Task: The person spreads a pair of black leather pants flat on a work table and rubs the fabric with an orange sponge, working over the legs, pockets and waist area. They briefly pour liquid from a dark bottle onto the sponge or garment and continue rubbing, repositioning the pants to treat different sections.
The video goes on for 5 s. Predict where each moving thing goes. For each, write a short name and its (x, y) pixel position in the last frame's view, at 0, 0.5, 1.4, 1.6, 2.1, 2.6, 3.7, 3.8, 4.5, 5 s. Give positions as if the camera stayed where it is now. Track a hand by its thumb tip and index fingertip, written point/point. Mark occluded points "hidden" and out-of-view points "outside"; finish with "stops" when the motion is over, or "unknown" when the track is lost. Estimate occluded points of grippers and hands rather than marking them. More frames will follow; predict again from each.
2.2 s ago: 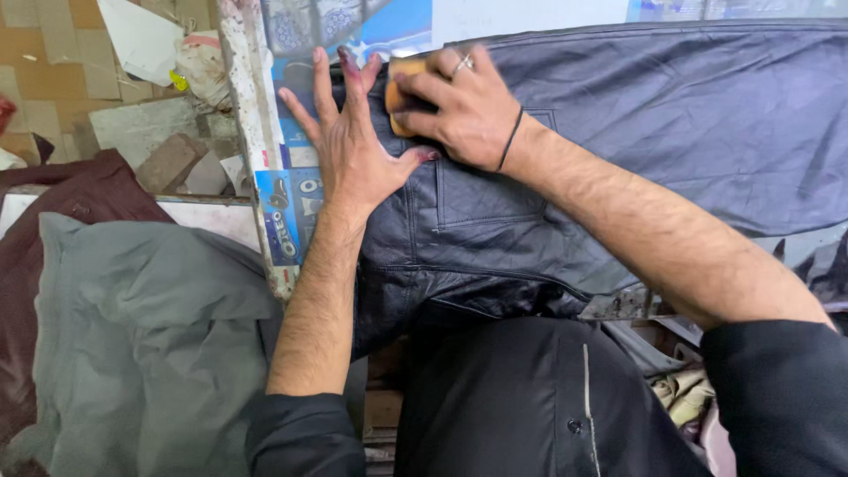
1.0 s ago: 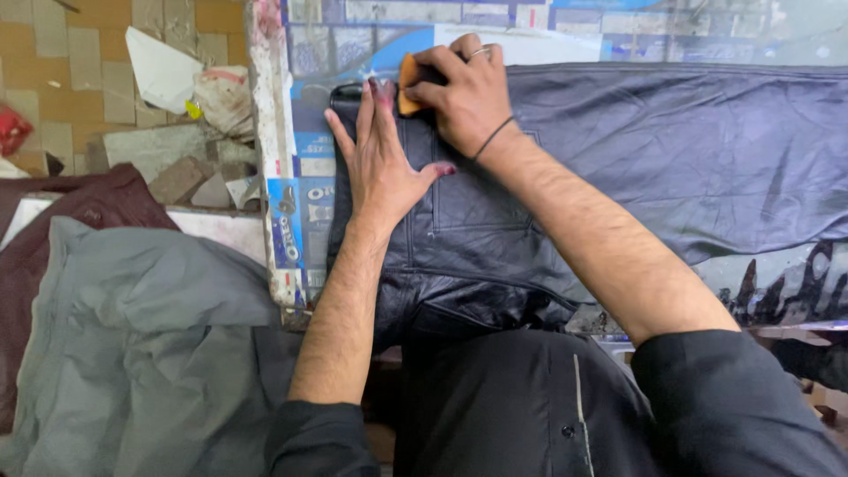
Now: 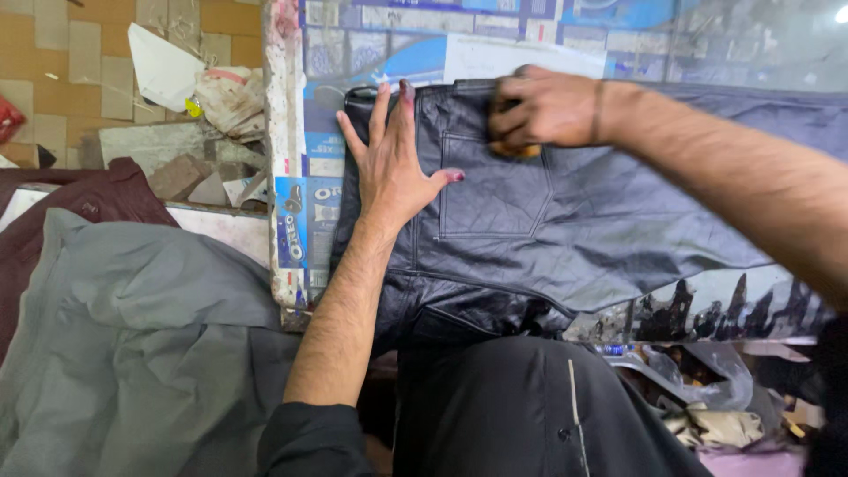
orange sponge: (510, 123) (587, 144) (545, 42) (508, 84) (680, 80) outside (811, 253) (826, 252) outside outside
dark plastic bottle: hidden hidden hidden hidden outside outside outside outside (841, 286) outside
left hand: (461, 176)/(402, 85) (458, 168)/(435, 95) (496, 216)/(485, 174) (493, 215)/(482, 172) (486, 160)/(478, 123) (594, 84)/(581, 61) outside outside (808, 307)/(827, 253) (824, 303)/(840, 244)
right hand: (519, 144)/(503, 147) (591, 143)/(572, 146) (521, 98)/(508, 77) (521, 110)/(509, 90) (668, 109)/(679, 77) outside (817, 266)/(839, 249) (833, 264)/outside outside outside

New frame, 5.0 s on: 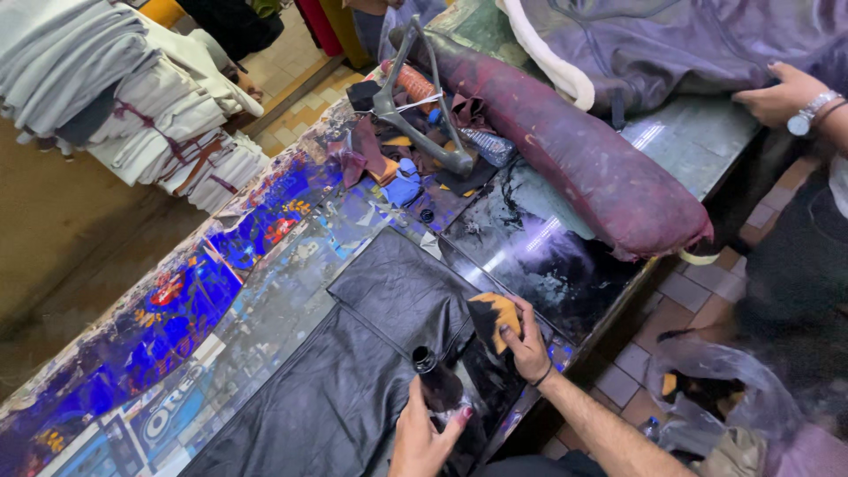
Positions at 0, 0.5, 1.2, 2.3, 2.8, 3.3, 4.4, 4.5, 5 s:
orange sponge: (494, 322) (495, 324) (497, 325) (499, 321) (510, 315) (512, 317) (590, 294) stops
dark plastic bottle: (441, 391) (442, 380) (439, 381) (445, 385) (456, 417) (454, 430) (471, 212) (471, 214) (474, 224)
left hand: (466, 412)/(430, 370) (465, 405)/(426, 362) (463, 403)/(423, 361) (470, 406)/(425, 364) (476, 439)/(433, 388) (476, 456)/(430, 407) (475, 242)/(456, 201) (472, 245)/(456, 205) (471, 255)/(458, 223)
right hand: (502, 325)/(508, 296) (503, 327)/(508, 298) (505, 328)/(511, 300) (507, 323)/(512, 295) (518, 314)/(524, 287) (522, 318)/(527, 291) (599, 308)/(605, 273) stops

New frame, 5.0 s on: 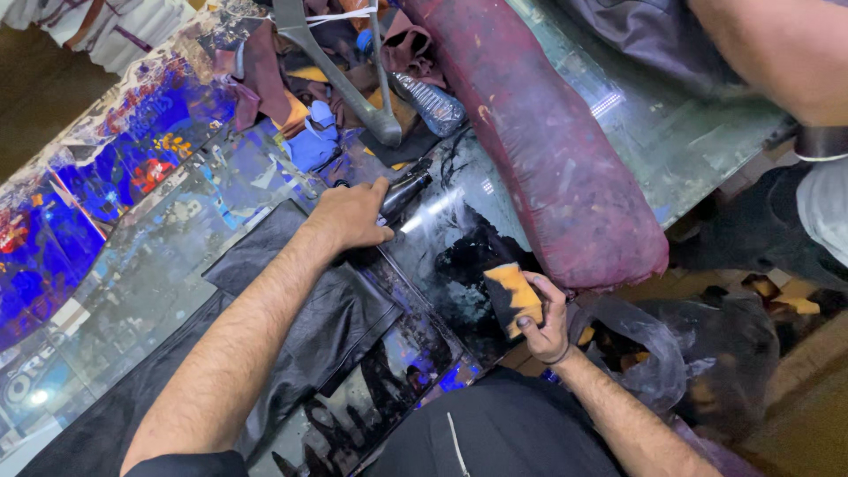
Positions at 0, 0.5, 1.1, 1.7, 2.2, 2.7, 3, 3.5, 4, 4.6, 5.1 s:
orange sponge: (513, 298) (514, 297) (514, 296) (513, 297) (514, 296) (514, 296) (513, 295) (513, 295) (513, 293) (461, 228) (513, 278)
dark plastic bottle: (394, 200) (395, 201) (396, 198) (399, 199) (401, 197) (399, 193) (399, 193) (400, 194) (400, 192) (389, 241) (330, 120)
left hand: (388, 236)/(379, 189) (390, 233)/(379, 189) (394, 232)/(384, 186) (398, 232)/(388, 184) (399, 230)/(389, 182) (396, 227)/(385, 181) (396, 228)/(384, 183) (397, 228)/(385, 182) (395, 227)/(386, 179) (388, 259)/(387, 207) (343, 100)/(310, 95)
right hand: (521, 317)/(539, 279) (521, 315)/(539, 277) (520, 316)/(537, 277) (520, 315)/(537, 277) (519, 315)/(538, 277) (519, 315)/(537, 276) (519, 313)/(538, 275) (519, 315)/(538, 277) (521, 310)/(535, 272) (487, 208)/(460, 204) (524, 271)/(517, 245)

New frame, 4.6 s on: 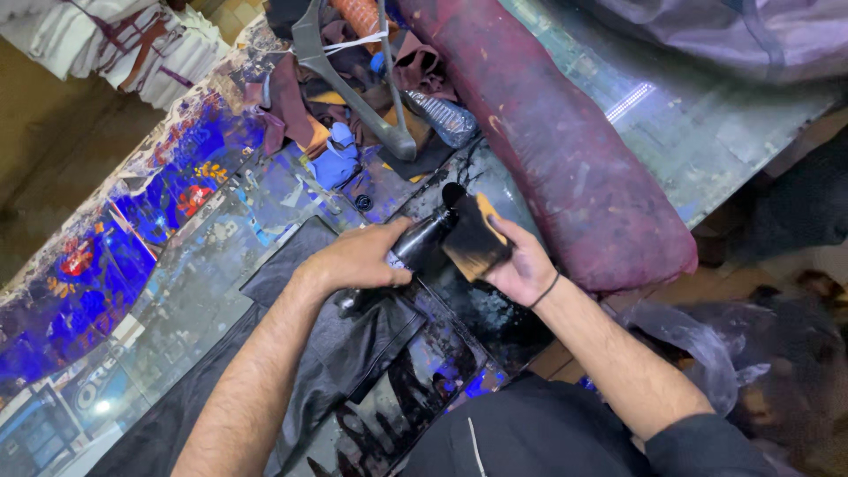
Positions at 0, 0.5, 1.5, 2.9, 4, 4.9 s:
orange sponge: (474, 238) (528, 286) (518, 259) (468, 295) (220, 472) (166, 408)
dark plastic bottle: (404, 254) (346, 143) (332, 154) stops
black leather pants: (172, 411) (172, 411) (172, 411) outside outside outside
left hand: (403, 272)/(401, 222) (357, 124)/(327, 121) (361, 418)/(333, 414) outside outside/(147, 457) outside/(100, 474)
right hand: (498, 218)/(472, 216) (538, 279)/(531, 253) (522, 273)/(513, 253) (460, 308)/(465, 281) (236, 444)/(215, 438) (185, 428)/(156, 427)

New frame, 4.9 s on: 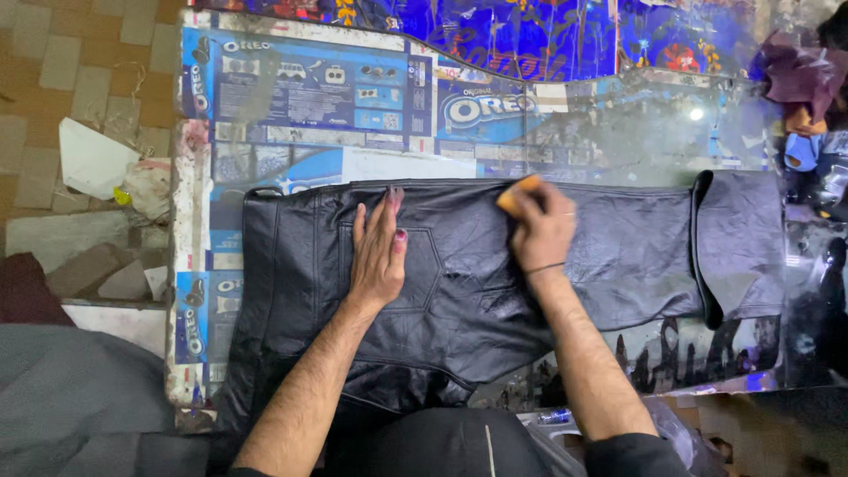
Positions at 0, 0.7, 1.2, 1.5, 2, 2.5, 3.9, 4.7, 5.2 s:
orange sponge: (519, 197) (545, 235) (606, 266) (485, 282) (426, 285) (432, 285) (396, 268) (385, 245) (349, 263)
left hand: (400, 235)/(391, 192) (410, 236)/(394, 193) (409, 250)/(406, 214) (396, 239)/(391, 204) (399, 235)/(395, 202) (400, 233)/(396, 200) (336, 245)/(334, 221) (324, 242)/(304, 201) (286, 201)/(254, 181)
right hand: (497, 226)/(490, 204) (573, 252)/(567, 235) (573, 287)/(575, 264) (521, 278)/(515, 264) (456, 289)/(434, 281) (468, 286)/(448, 270) (424, 266)/(397, 256) (411, 258)/(383, 249) (386, 250)/(355, 238)

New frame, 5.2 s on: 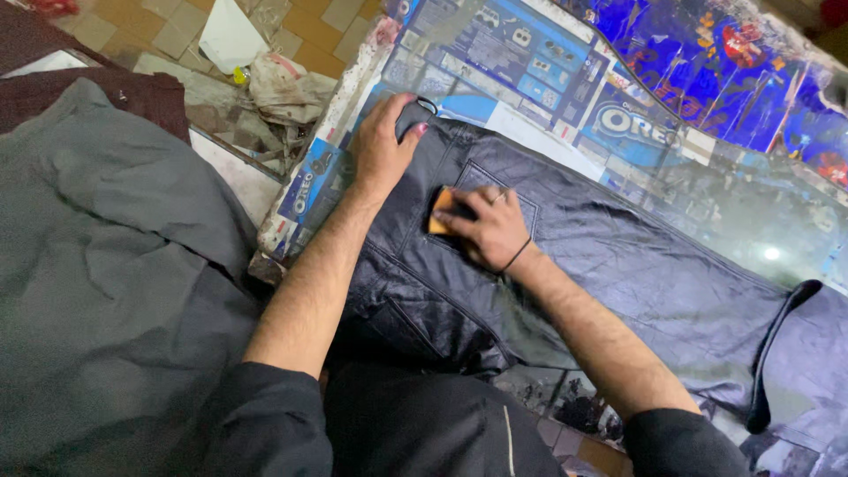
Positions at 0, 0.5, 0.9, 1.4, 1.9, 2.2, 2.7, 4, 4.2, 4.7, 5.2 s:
orange sponge: (445, 212) (444, 177) (455, 196) (450, 185) (444, 188) (445, 187) (417, 245) (430, 244) (429, 221) (436, 247) (425, 225)
left hand: (423, 130)/(409, 100) (418, 133)/(417, 122) (417, 132)/(415, 120) (416, 130)/(411, 118) (399, 176)/(380, 137) (393, 186)/(368, 144) (379, 204)/(358, 166) (382, 198)/(360, 162) stops
right hand: (482, 217)/(463, 192) (473, 188)/(449, 168) (480, 215)/(455, 198) (474, 194)/(451, 174) (483, 189)/(464, 168) (486, 197)/(468, 169) (452, 249)/(430, 230) (433, 261)/(422, 245) (440, 248)/(427, 231) (455, 257)/(441, 236) (438, 259)/(418, 236)

